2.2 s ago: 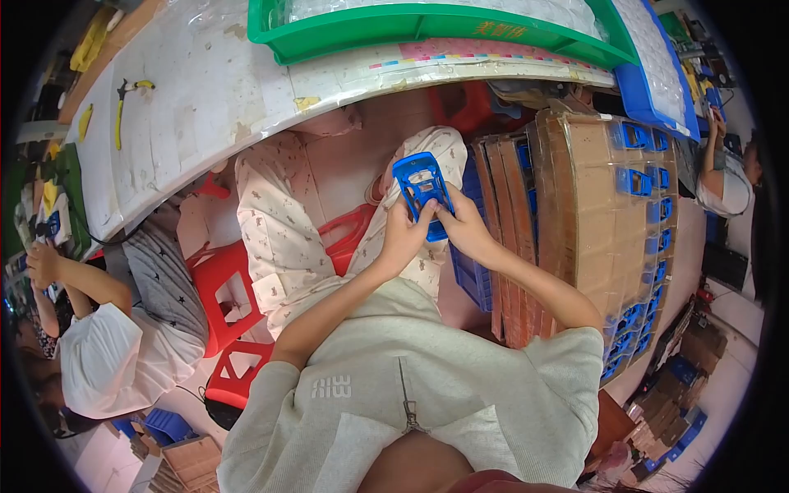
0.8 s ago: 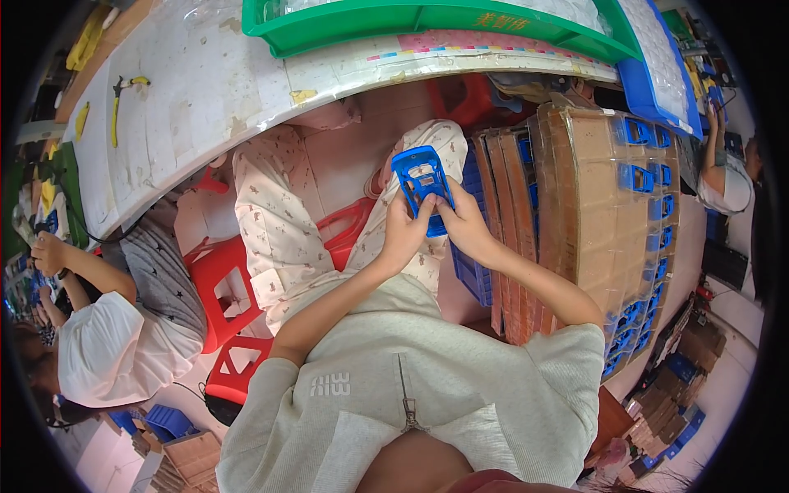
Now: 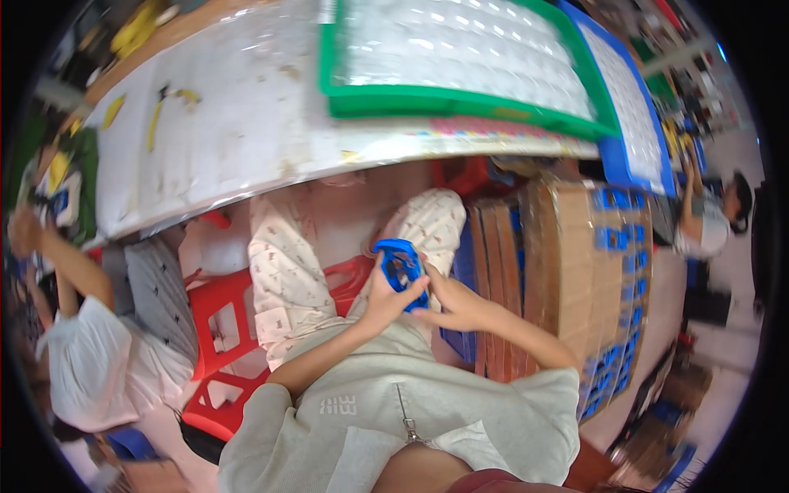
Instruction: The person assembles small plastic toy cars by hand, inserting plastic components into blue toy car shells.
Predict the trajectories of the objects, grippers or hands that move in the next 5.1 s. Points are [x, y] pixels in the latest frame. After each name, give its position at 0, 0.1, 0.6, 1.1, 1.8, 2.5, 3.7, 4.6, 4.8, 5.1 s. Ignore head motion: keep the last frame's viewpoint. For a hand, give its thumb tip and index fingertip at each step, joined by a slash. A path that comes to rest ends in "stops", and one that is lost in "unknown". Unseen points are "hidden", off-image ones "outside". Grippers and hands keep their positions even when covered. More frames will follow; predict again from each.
blue toy car shell: [403, 274] [386, 272] [105, 177] [98, 191] stops
blue toy car shell: [611, 238] [611, 238] [611, 238] [617, 244] [494, 252] [440, 250] [456, 238] stops
clear plastic window insert: hidden hidden hidden hidden hidden [220, 70] [397, 227] [348, 178] [378, 227] [448, 248]
left hand: [424, 280]/[410, 250] [404, 274]/[385, 239] [125, 146]/[104, 158] [219, 56]/[219, 44] [228, 90]/[222, 86] [225, 73]/[215, 72] [379, 268]/[390, 256] [349, 191]/[335, 176] [379, 259]/[381, 254] [433, 285]/[436, 284]
right hand: [417, 315]/[418, 260] [435, 311]/[425, 270] [620, 231]/[626, 230] [614, 233]/[628, 240] [522, 204]/[528, 188] [453, 224]/[433, 237] [476, 208]/[440, 240] [474, 211]/[436, 238] [471, 216]/[430, 239] [478, 213]/[434, 225]

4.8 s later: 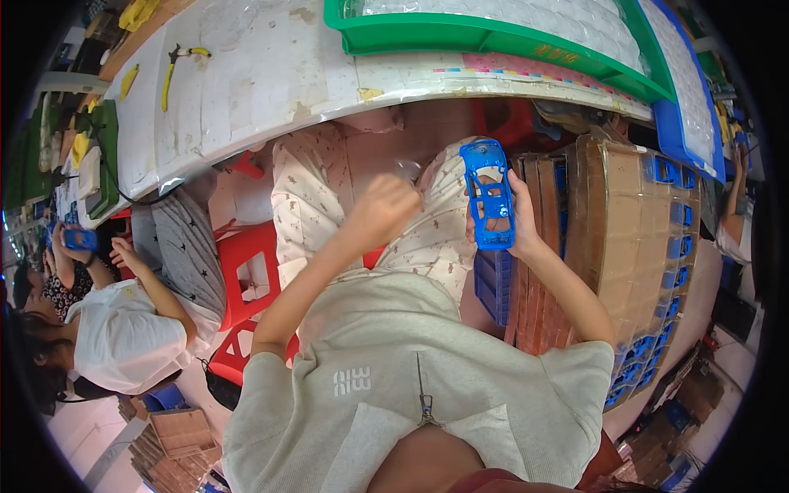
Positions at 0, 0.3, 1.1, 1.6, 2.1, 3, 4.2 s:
blue toy car shell: [488, 194] [491, 193] [488, 196] [487, 194] [470, 203] stops
clear plastic window insert: [408, 173] [482, 200] [489, 206] [488, 203] [475, 210] [470, 213] [469, 213]
left hand: [408, 207]/[410, 202] [463, 241]/[466, 241] [485, 238]/[487, 233] [494, 242]/[495, 210] [470, 185]/[460, 167] [462, 196]/[455, 181] [463, 192]/[453, 187]
right hand: [513, 167]/[466, 189] [520, 164]/[470, 174] [517, 175]/[484, 169] [512, 175]/[483, 172] [490, 196]/[471, 182] [473, 202]/[467, 193] [475, 200]/[474, 194]

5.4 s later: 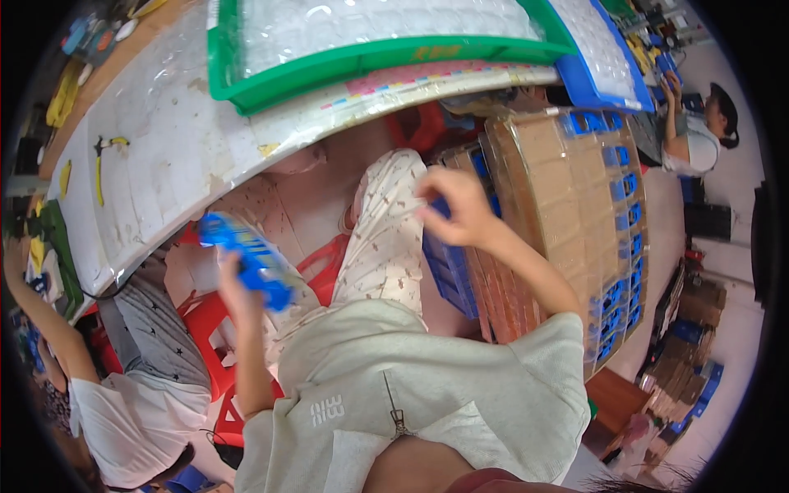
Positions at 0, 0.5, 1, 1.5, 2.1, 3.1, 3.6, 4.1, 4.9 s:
blue toy car shell: [247, 260] [102, 209] [89, 232] [89, 232] [89, 232] hidden hidden hidden hidden
blue toy car shell: [587, 122] [587, 122] [594, 128] [613, 158] [398, 181] [409, 203] [394, 208] [392, 210] [387, 215]
clear plastic window insert: hidden hidden hidden [146, 121] [198, 151] [320, 182] [401, 222] stops
left hand: [226, 245]/[232, 229] [96, 199]/[102, 214] [145, 133]/[139, 122] [144, 121]/[143, 119] [181, 162]/[179, 153] [326, 213]/[329, 207] [401, 258]/[407, 253] [410, 255]/[403, 254] [404, 253]/[401, 252]
right hand: [423, 213]/[423, 196] [595, 132]/[610, 131] [595, 123]/[613, 129] [629, 152]/[632, 150] [434, 145]/[398, 168] [427, 167]/[397, 205] [417, 178]/[390, 200] [419, 180]/[393, 197] [414, 184]/[385, 203]

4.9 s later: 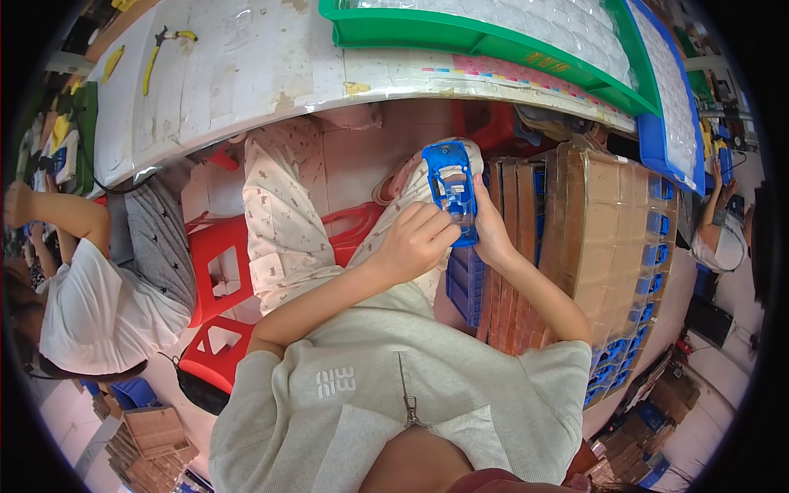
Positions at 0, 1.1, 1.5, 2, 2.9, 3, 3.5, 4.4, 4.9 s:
blue toy car shell: [451, 194] [443, 202] [439, 206] [437, 206] [442, 208] [442, 209] [441, 211] [441, 212] [436, 205]
clear plastic window insert: [454, 205] [448, 209] [445, 212] [441, 212] [444, 214] [444, 215] [444, 215] [443, 215] [438, 209]
left hand: [449, 238]/[447, 236] [433, 194]/[409, 159] [438, 191]/[434, 176] [436, 189]/[429, 173] [439, 192]/[434, 181] [440, 193]/[435, 181] [439, 200]/[435, 191] [440, 201]/[436, 195] [431, 191]/[429, 179]
right hand: [479, 174]/[443, 182] [465, 183]/[437, 183] [463, 187]/[432, 184] [443, 204]/[440, 195] [447, 202]/[442, 194] [448, 200]/[445, 195] [448, 202]/[444, 197] [451, 206]/[446, 198] [441, 205]/[435, 191]

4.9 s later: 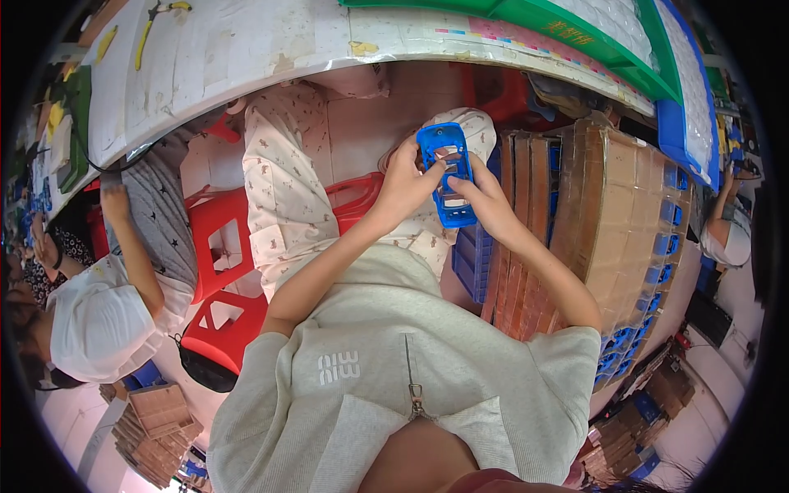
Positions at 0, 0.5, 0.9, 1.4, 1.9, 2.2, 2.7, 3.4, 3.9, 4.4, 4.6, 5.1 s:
blue toy car shell: [448, 175] [447, 180] [447, 179] [441, 165] [437, 166] [441, 163] [462, 166] [457, 164] [451, 166] [376, 160] [335, 171] [313, 183]
clear plastic window insert: [450, 180] [450, 183] [450, 183] [444, 170] [439, 168] [443, 166] [459, 172] [456, 172] [450, 181] [378, 181] [343, 191] [323, 198]
left hand: [443, 160]/[440, 147] [450, 163]/[453, 161] [448, 160]/[446, 155] [439, 155]/[429, 140] [447, 178]/[443, 158] [445, 178]/[433, 149] [449, 178]/[445, 140] [438, 205]/[451, 189] [435, 227]/[446, 215] [365, 232]/[367, 227] [339, 242]/[336, 227] [327, 263]/[316, 219]
right hand: [453, 175]/[447, 160] [461, 164]/[452, 169] [452, 180]/[452, 169] [453, 177]/[447, 168] [454, 182]/[452, 170] [454, 183]/[450, 165] [488, 153]/[451, 148] [487, 156]/[451, 149] [484, 155]/[447, 146] [408, 145]/[387, 130] [365, 158]/[348, 142] [341, 172]/[325, 149]

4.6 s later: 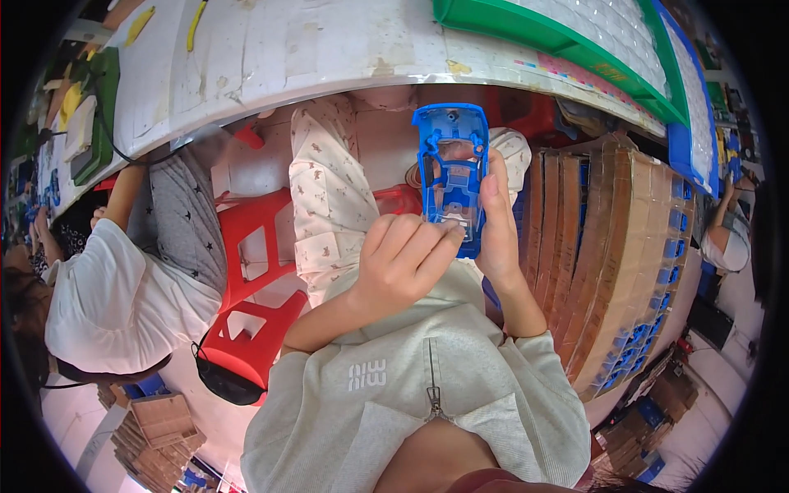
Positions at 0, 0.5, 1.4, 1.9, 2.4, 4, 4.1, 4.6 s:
blue toy car shell: [452, 179] [434, 188] [448, 182] [452, 174] [444, 175] [430, 188] [430, 190] [417, 182]
clear plastic window insert: [454, 197] [437, 203] [441, 200] [445, 196] [441, 194] [427, 199] [427, 201] [418, 192]
left hand: [444, 245]/[450, 230] [434, 264]/[432, 222] [423, 258]/[431, 239] [433, 249]/[442, 246] [432, 243]/[435, 233] [412, 182]/[409, 166] [412, 181]/[413, 168] [406, 173]/[401, 159]
right hand: [491, 170]/[459, 154] [478, 180]/[439, 157] [489, 186]/[449, 157] [486, 176]/[458, 150] [481, 180]/[456, 151] [435, 177]/[427, 164] [434, 180]/[434, 162] [433, 193]/[428, 164]

